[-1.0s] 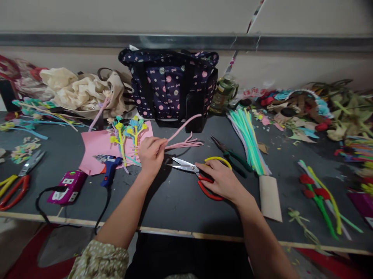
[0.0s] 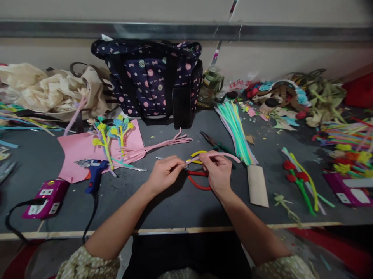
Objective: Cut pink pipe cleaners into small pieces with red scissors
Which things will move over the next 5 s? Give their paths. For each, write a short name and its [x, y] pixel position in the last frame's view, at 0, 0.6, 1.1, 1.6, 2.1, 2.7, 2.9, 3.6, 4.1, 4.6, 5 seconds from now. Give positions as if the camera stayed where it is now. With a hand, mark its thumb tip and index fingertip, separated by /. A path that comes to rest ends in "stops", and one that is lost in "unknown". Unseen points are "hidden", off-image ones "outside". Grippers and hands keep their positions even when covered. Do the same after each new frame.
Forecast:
pink pipe cleaner: [209, 154] [196, 155] [184, 144] [195, 152] [202, 157] [193, 153] [188, 148] [194, 151] [203, 155] [202, 156] [197, 155]
left hand: [184, 165]/[185, 169] [176, 161]/[178, 165] [168, 155]/[169, 158] [177, 161]/[176, 166] [183, 166]/[181, 174] [178, 162]/[179, 169] [176, 157]/[176, 165] [178, 161]/[179, 167] [185, 167]/[185, 175] [184, 167]/[186, 175] [178, 164]/[180, 170]
right hand: [202, 156]/[201, 158] [222, 145]/[224, 149] [243, 140]/[242, 141] [201, 156]/[199, 147] [188, 167]/[187, 162] [233, 142]/[232, 145] [231, 143]/[225, 149] [203, 154]/[203, 152] [188, 164]/[188, 164] [205, 153]/[206, 153] [218, 146]/[219, 148]

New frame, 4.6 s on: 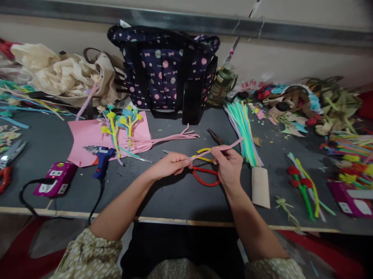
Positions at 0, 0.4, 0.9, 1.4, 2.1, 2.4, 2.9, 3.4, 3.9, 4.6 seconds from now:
pink pipe cleaner: [210, 152] [205, 150] [196, 147] [201, 144] [206, 150] [205, 150] [199, 151] [190, 143] [191, 153] [196, 145]
left hand: [192, 161]/[192, 169] [186, 157]/[186, 164] [182, 153]/[182, 160] [183, 151]/[183, 156] [185, 157]/[185, 162] [180, 156]/[184, 161] [175, 155]/[181, 158] [176, 149]/[176, 154] [181, 155]/[180, 161] [178, 144]/[180, 139]
right hand: [214, 149]/[214, 149] [228, 144]/[227, 145] [238, 141]/[235, 139] [227, 144]/[228, 144] [211, 148]/[206, 150] [217, 147]/[214, 150] [228, 144]/[224, 148] [239, 142]/[243, 136] [202, 157]/[197, 149] [205, 153]/[203, 153]

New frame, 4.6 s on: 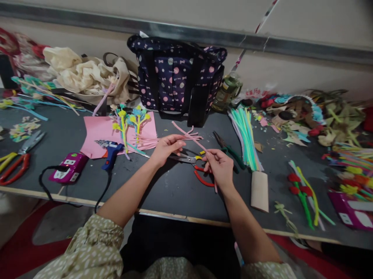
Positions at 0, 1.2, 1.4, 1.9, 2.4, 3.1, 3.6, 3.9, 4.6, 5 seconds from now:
pink pipe cleaner: [199, 145] [178, 152] [182, 146] [183, 145] [182, 142] [187, 158] [173, 184] [177, 180] [161, 163] [161, 160]
left hand: [183, 143]/[185, 138] [158, 124]/[159, 130] [156, 123]/[157, 128] [155, 122]/[157, 129] [164, 132]/[167, 127] [182, 143]/[188, 153] [197, 170]/[195, 171] [196, 167]/[192, 171] [179, 142]/[182, 141] [174, 137]/[175, 137]
right hand: [208, 153]/[206, 152] [196, 172]/[198, 177] [205, 163]/[204, 166] [211, 160]/[210, 164] [209, 160]/[206, 165] [210, 160]/[208, 164] [205, 158]/[203, 161] [213, 151]/[210, 151] [226, 151]/[226, 144] [218, 151]/[216, 145]

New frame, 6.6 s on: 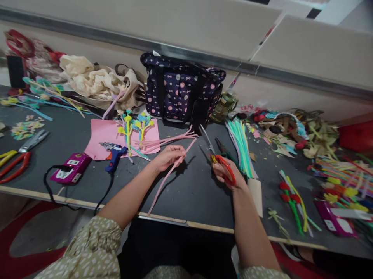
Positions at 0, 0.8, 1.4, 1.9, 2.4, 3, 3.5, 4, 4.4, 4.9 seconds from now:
scissors with red and yellow handles: [214, 155] [219, 178] [215, 181] [213, 178] [212, 173] [213, 171] [214, 171] [212, 174] [213, 172] [217, 171]
pink pipe cleaner: [170, 172] [173, 181] [170, 187] [170, 185] [167, 185] [172, 180] [171, 181] [168, 180] stops
left hand: [186, 153]/[184, 156] [193, 166]/[189, 169] [194, 169]/[189, 173] [195, 170]/[192, 174] [194, 169]/[190, 170] [194, 168]/[191, 168] [193, 168]/[191, 168] [191, 165]/[189, 164] [191, 158]/[187, 158] [194, 161]/[191, 161]
right hand: [215, 165]/[210, 156] [213, 180]/[214, 183] [212, 185]/[213, 189] [209, 183]/[213, 189] [206, 180]/[213, 186] [207, 179]/[211, 187] [207, 177]/[211, 187] [204, 178]/[207, 189] [206, 178]/[206, 183] [210, 180]/[209, 181]

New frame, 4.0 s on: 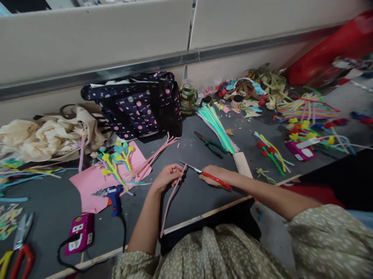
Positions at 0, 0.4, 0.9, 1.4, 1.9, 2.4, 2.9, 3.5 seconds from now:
pink pipe cleaner: [171, 198] [169, 194] [171, 196] [172, 195] [172, 195] [174, 191] [173, 188] [172, 194]

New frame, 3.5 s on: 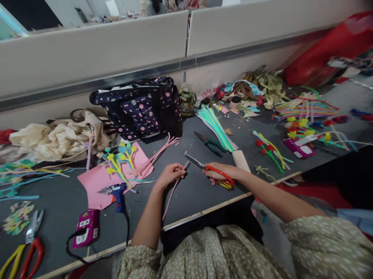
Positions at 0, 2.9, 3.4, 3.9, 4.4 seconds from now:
pink pipe cleaner: [173, 189] [180, 184] [179, 186] stops

